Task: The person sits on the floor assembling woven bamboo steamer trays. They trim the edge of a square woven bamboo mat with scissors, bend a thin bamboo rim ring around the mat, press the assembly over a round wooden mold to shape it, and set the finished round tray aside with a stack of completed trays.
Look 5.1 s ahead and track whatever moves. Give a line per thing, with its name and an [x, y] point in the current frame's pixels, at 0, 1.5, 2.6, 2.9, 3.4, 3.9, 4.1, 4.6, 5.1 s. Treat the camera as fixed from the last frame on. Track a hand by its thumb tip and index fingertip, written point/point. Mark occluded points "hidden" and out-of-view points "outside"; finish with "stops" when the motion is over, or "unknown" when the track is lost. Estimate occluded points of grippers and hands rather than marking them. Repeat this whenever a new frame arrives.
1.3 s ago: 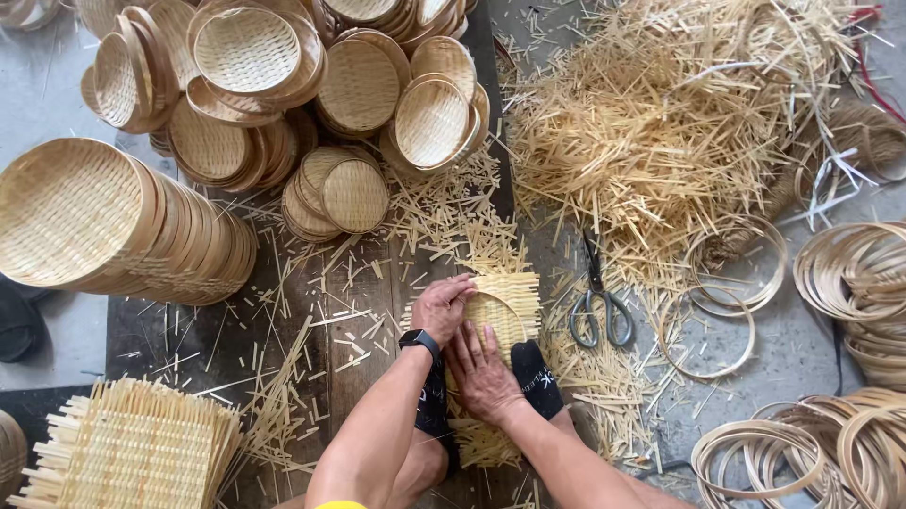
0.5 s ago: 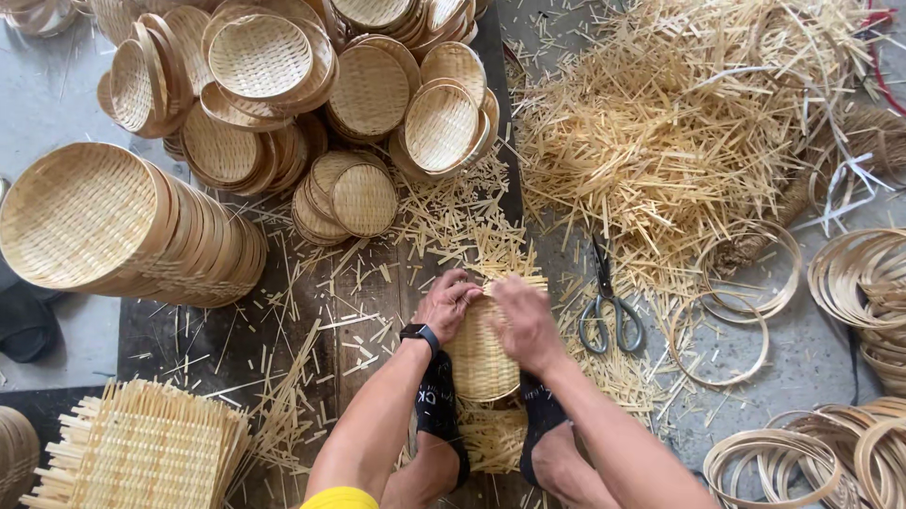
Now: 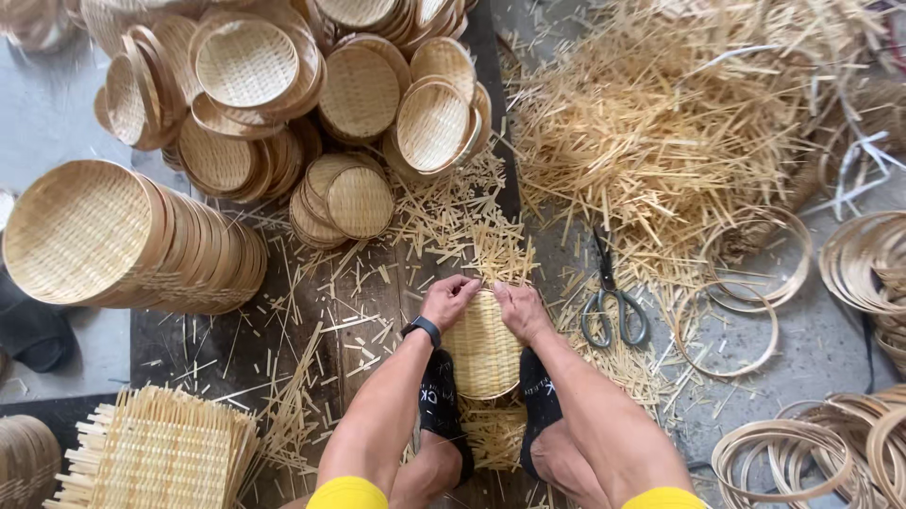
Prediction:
large metal scissors: [609, 290] [589, 346] [554, 328] [554, 327] [554, 332] [552, 325] [551, 321] [538, 322] [546, 321]
round dark wooden mold: hidden [500, 338] [485, 342] [492, 343] [488, 347] [479, 347] [478, 346] [482, 350] [487, 349]
round woven bamboo tray: [481, 342] [500, 341] [485, 346] [492, 346] [488, 348] [479, 349] [478, 346] [482, 350] [487, 349]
left hand: [482, 281]/[480, 282] [519, 372]/[498, 308] [502, 378]/[496, 315] [512, 371]/[488, 307] [500, 386]/[507, 322] [502, 388]/[498, 319] [510, 376]/[490, 316] [487, 395]/[508, 335] [497, 391]/[509, 330]
right hand: [495, 282]/[498, 303] [587, 367]/[611, 346] [579, 335]/[592, 336] [574, 346]/[590, 328] [576, 328]/[590, 332] [579, 330]/[587, 331] [566, 340]/[584, 325] [556, 337]/[578, 322] [566, 342]/[583, 327]

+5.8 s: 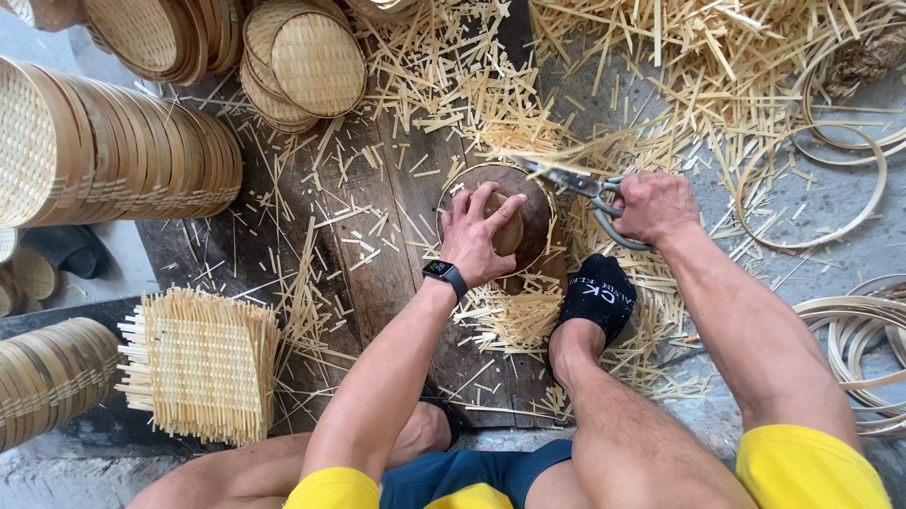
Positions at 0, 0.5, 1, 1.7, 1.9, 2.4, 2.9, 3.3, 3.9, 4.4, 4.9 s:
large metal scissors: [587, 187] [652, 150] stops
round dark wooden mold: [495, 219] [508, 232] [520, 242] [514, 240] [510, 226] [504, 222] [532, 230] [589, 251] [562, 249] [568, 242] [516, 186]
round woven bamboo tray: [495, 219] [509, 232] [521, 242] [515, 240] [511, 227] [504, 223] [510, 209] [453, 208] [338, 73] outside outside
left hand: [507, 264]/[521, 198] [492, 175]/[473, 162] [525, 181]/[513, 178] [467, 225]/[458, 222] [455, 227]/[463, 234] [473, 248]/[474, 245] [476, 212]/[489, 196] [425, 159]/[403, 168] [343, 167]/[364, 149] [65, 150]/[55, 132] [186, 251]/[132, 219]
right hand: [623, 196]/[639, 197] [606, 208]/[631, 186] [559, 223]/[566, 214] [564, 241]/[567, 242] [562, 250]/[558, 246] [550, 251]/[552, 246] [544, 242]/[532, 208] [621, 258]/[596, 226] [602, 255]/[576, 230] [610, 247]/[584, 224] [555, 209]/[539, 180]

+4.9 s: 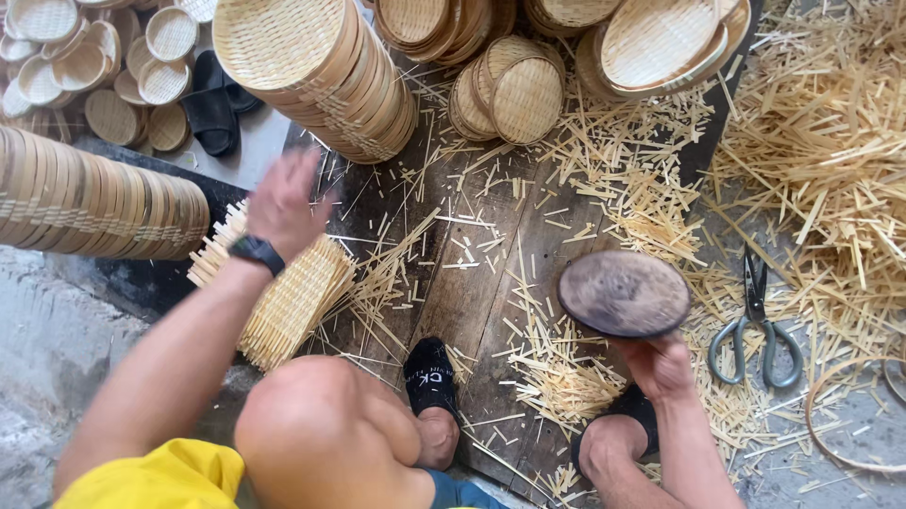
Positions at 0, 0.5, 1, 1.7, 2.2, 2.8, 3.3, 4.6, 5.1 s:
round dark wooden mold: [624, 294] [622, 297] [607, 298] [607, 298] [607, 298] hidden hidden hidden hidden
square woven bamboo mat: [276, 290] [266, 272] [469, 212] [470, 213] [382, 159] [640, 257] [627, 304] [618, 320] [618, 320]
square woven bamboo mat: hidden hidden [470, 206] [458, 211] [356, 155] [479, 190] stops
thin bamboo rim ring: [866, 414] [866, 414] [866, 414] [866, 414] [866, 414] [866, 414] [866, 414] [894, 450] [819, 496]
left hand: [331, 198]/[313, 153] [305, 289]/[302, 283] [448, 219]/[440, 219] [430, 194]/[427, 192] [418, 165]/[410, 156] [590, 347]/[604, 337] [557, 288]/[548, 274] [535, 271]/[509, 227] [746, 408]/[762, 392]
right hand: [644, 331]/[640, 299] [656, 331]/[645, 323] [671, 337]/[672, 331] [663, 349]/[655, 344] [685, 346]/[673, 341] [756, 359]/[688, 331] [658, 330]/[666, 312] [830, 468]/[829, 466] [874, 471]/[903, 455]

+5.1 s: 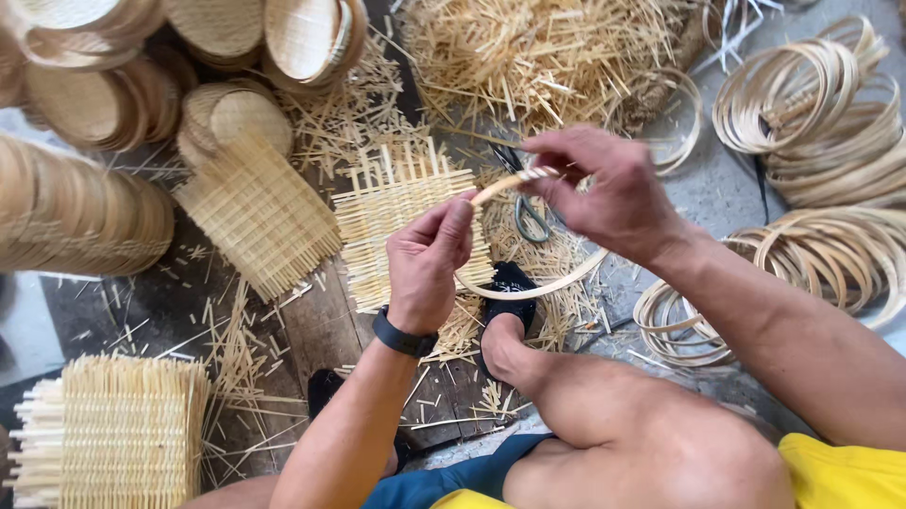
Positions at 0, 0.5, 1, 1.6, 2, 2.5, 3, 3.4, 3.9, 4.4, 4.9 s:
square woven bamboo mat: [403, 233] [403, 233] [403, 233] [403, 233] [403, 233] [403, 233] [403, 233] [403, 233] [403, 233] [409, 209] [410, 212]
thin bamboo rim ring: [535, 233] [438, 324] [384, 216] [373, 235] [389, 230] [407, 231] [406, 234] [404, 233] [405, 233] [402, 222] [400, 215]
left hand: [466, 212]/[477, 198] [362, 153]/[387, 233] [312, 174]/[351, 169] [320, 183]/[319, 222] [325, 197]/[340, 223] [367, 237]/[366, 234] [365, 243]/[358, 238] [367, 243]/[362, 240] [369, 245]/[363, 242] [408, 185]/[410, 179] [405, 188]/[410, 181]
right hand: [522, 191]/[523, 170] [402, 221]/[405, 221] [454, 115]/[449, 124] [470, 153]/[469, 191] [477, 157]/[480, 185] [467, 218]/[466, 204] [461, 217]/[464, 210] [462, 220]/[465, 213] [464, 218]/[469, 211] [396, 304]/[385, 243] [400, 292]/[390, 251]

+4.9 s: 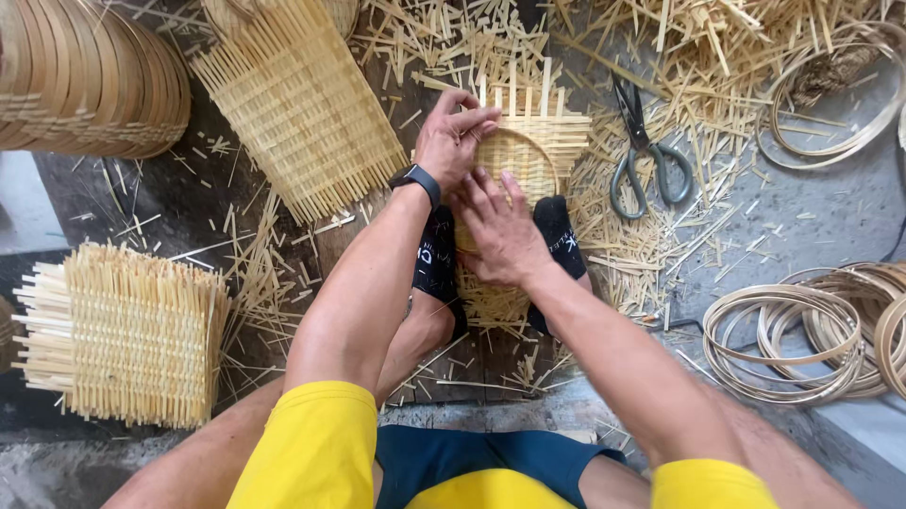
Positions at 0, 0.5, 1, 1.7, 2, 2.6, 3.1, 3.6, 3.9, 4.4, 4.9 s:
large metal scissors: [640, 144] [640, 144] [640, 144] [629, 157] [637, 235] [605, 199] [578, 176] [580, 177] [572, 173] [570, 174] [559, 170]
round dark wooden mold: hidden hidden hidden [502, 204] [490, 178] [508, 186] [508, 192] [501, 193] [501, 197] [497, 204] [494, 202]
square woven bamboo mat: [507, 170] [497, 184] [562, 188] [525, 200] [509, 174] [522, 182] [525, 186] [517, 190] [516, 194] [510, 201] [503, 199]
thin bamboo rim ring: [503, 181] [492, 193] [546, 164] [502, 204] [490, 178] [508, 186] [508, 192] [501, 193] [501, 197] [497, 204] [494, 202]
left hand: [495, 122]/[501, 111] [495, 111]/[489, 125] [514, 189]/[524, 179] [511, 249]/[539, 173] [522, 198]/[489, 125] [549, 205]/[498, 143] [530, 227]/[523, 145] [530, 224]/[511, 149] [522, 242]/[531, 162] [504, 260]/[541, 191] [516, 241]/[523, 175]
right hand: [460, 248]/[457, 197] [510, 122]/[503, 131] [813, 160]/[816, 163] [625, 205]/[642, 186] [615, 256]/[640, 248] [609, 212]/[635, 204] [598, 198]/[624, 190] [604, 191]/[618, 187] [599, 188]/[617, 179] [605, 174]/[612, 171] [587, 193]/[607, 177]

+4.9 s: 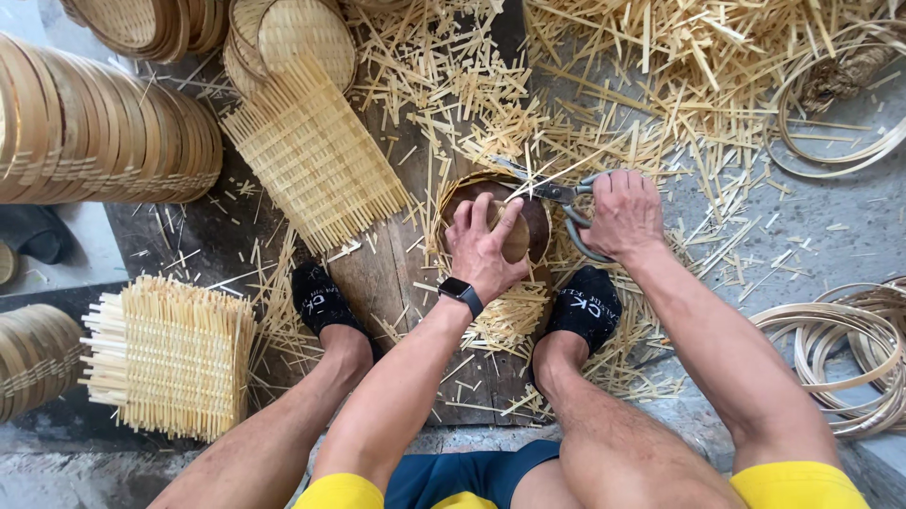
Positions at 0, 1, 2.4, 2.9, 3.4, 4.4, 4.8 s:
large metal scissors: [562, 194] [563, 193] [566, 195] [572, 195] [650, 174] stops
round dark wooden mold: [494, 228] [484, 225] [484, 231] [482, 233] [489, 246] [500, 248] [502, 218]
square woven bamboo mat: [491, 226] [484, 224] [484, 231] [482, 233] [490, 243] [500, 248] [503, 220]
thin bamboo rim ring: [494, 228] [484, 225] [484, 231] [482, 233] [490, 243] [500, 248] [503, 220]
left hand: [519, 265]/[520, 201] [507, 259]/[496, 189] [506, 269]/[496, 193] [486, 278]/[512, 215] [490, 186]/[478, 184] [456, 231]/[447, 228] [463, 257]/[467, 261]
right hand: [594, 214]/[614, 198] [602, 199]/[614, 198] [595, 208]/[611, 202] [603, 210]/[620, 211] [552, 235]/[564, 216] [548, 252]/[549, 253] [546, 256]/[541, 258]

